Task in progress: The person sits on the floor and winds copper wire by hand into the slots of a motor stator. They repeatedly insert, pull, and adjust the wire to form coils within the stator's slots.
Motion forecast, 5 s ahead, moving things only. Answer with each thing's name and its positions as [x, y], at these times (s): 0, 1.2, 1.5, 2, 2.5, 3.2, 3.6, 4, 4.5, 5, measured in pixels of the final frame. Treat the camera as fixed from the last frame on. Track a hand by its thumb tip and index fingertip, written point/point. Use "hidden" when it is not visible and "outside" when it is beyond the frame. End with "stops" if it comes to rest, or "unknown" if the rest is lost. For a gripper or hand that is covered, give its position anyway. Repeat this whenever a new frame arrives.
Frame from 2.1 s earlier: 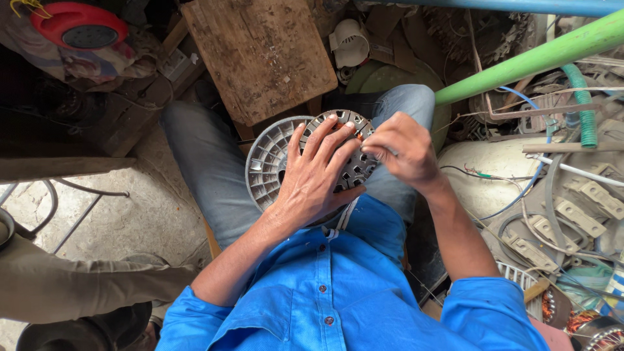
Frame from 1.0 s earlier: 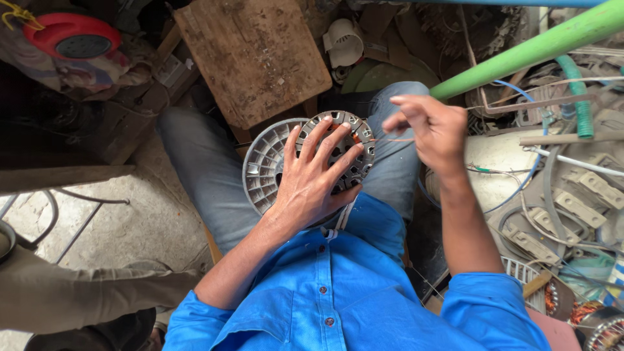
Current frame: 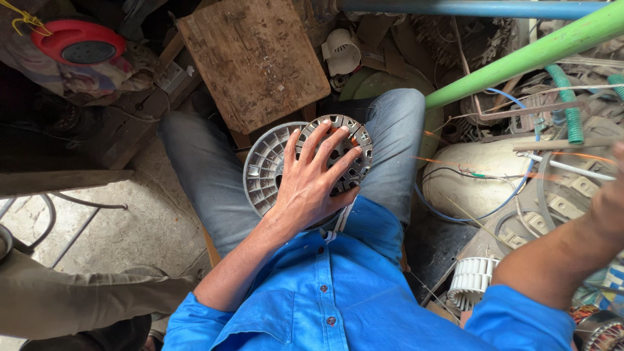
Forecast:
thin copper winding wire: [487, 170] [409, 108] [409, 108] [409, 108] [409, 108] [409, 108] [409, 108] [375, 157] [372, 146] [372, 167]
right hand: [552, 136]/[573, 123] [436, 335]/[438, 319] [501, 340]/outside outside [489, 333]/[438, 318] outside/[424, 334] [377, 170]/[381, 148] [377, 162]/[381, 153] [374, 148]/[377, 143] [372, 173]/[375, 172]

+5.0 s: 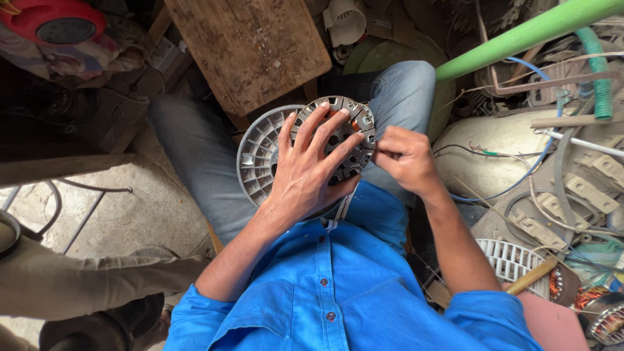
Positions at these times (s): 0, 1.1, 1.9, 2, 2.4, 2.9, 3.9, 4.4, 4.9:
thin copper winding wire: [375, 147] [357, 119] [375, 125] [374, 128] [376, 145] [375, 148] [378, 149] [373, 145] [359, 127]
right hand: [376, 154]/[379, 153] [359, 121]/[363, 112] [378, 130]/[377, 124] [379, 131]/[378, 125] [367, 148]/[366, 144] [381, 153]/[380, 147] [386, 153]/[384, 146] [374, 151]/[377, 144] [361, 131]/[369, 126]

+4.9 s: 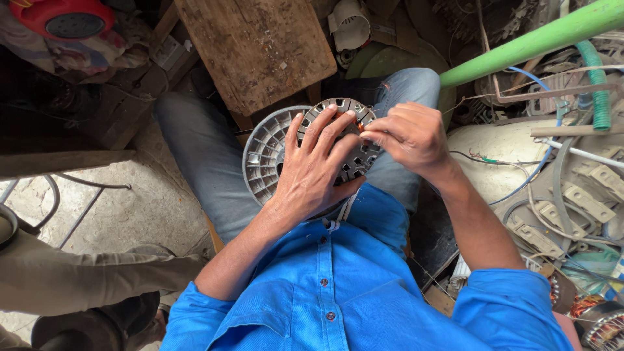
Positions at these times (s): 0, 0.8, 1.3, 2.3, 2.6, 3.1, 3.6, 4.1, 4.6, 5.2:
thin copper winding wire: [363, 130] [437, 115] [419, 118] [378, 147] [380, 150] [378, 154] [376, 162] [375, 175] [374, 175] [368, 150]
left hand: [359, 184]/[362, 134] [356, 181]/[366, 138] [356, 181]/[364, 137] [355, 182]/[365, 137] [356, 181]/[366, 138] [358, 183]/[366, 138] [350, 192]/[366, 149] [341, 199]/[364, 156] [345, 201]/[365, 156] [347, 194]/[362, 150]
right hand: [365, 134]/[373, 129] [494, 82]/[500, 72] [441, 174]/[451, 118] [369, 153]/[364, 147] [383, 155]/[383, 152] [385, 156]/[384, 151] [384, 165]/[384, 160] [379, 180]/[379, 174] [381, 179]/[381, 173] [372, 156]/[374, 149]

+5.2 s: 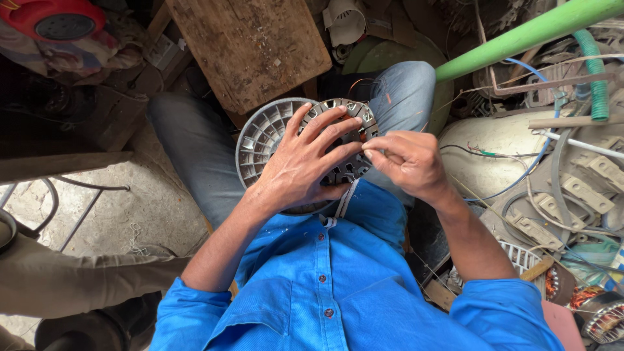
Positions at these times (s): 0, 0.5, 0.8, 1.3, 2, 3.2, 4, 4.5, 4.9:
thin copper winding wire: [364, 146] [371, 139] [381, 146] [381, 148] [373, 169] [364, 137] [381, 142] [376, 160] [373, 164]
right hand: [368, 152]/[370, 145] [376, 144]/[379, 138] [385, 150]/[386, 145] [375, 152]/[372, 151] [377, 173]/[379, 170] [368, 139]/[369, 134] [388, 145]/[386, 141] [369, 164]/[374, 161] [378, 167]/[379, 163]

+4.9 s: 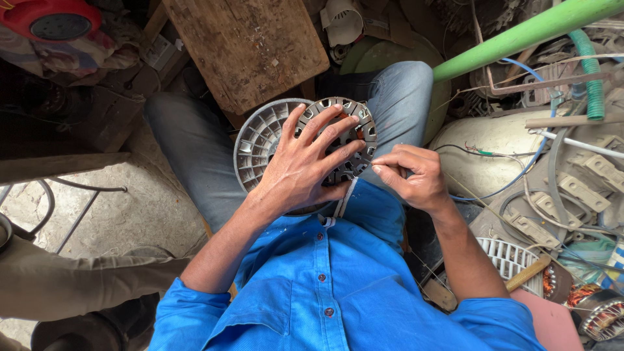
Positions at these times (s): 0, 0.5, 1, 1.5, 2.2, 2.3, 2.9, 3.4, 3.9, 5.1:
thin copper winding wire: [371, 164] [369, 161] [361, 132] [377, 141] [374, 161] [372, 164] [360, 144] [373, 131] [377, 139] [366, 159]
right hand: [376, 166]/[377, 163] [373, 164]/[376, 160] [364, 136]/[369, 132] [382, 144]/[383, 139] [373, 166]/[375, 162] [373, 167]/[377, 164] [366, 151]/[366, 146] [377, 136]/[379, 131] [379, 143]/[379, 138] [371, 161]/[372, 156]

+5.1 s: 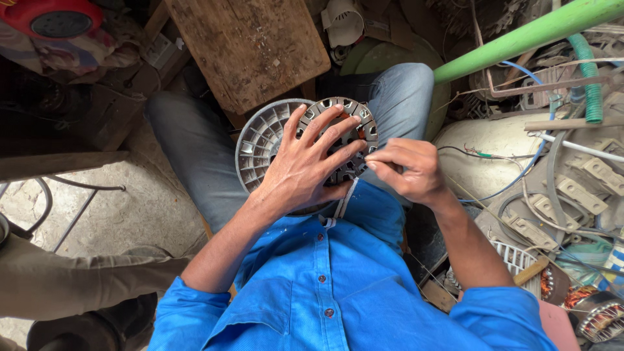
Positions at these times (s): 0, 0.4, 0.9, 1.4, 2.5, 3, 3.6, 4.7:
thin copper winding wire: [367, 160] [362, 134] [380, 139] [374, 160] [369, 163] [363, 138] [381, 139] [374, 163]
right hand: [372, 162]/[373, 157] [364, 136]/[369, 132] [384, 142]/[385, 139] [370, 165]/[370, 161] [372, 162]/[376, 162] [367, 140]/[369, 136] [384, 140]/[386, 138] [378, 166]/[379, 163]

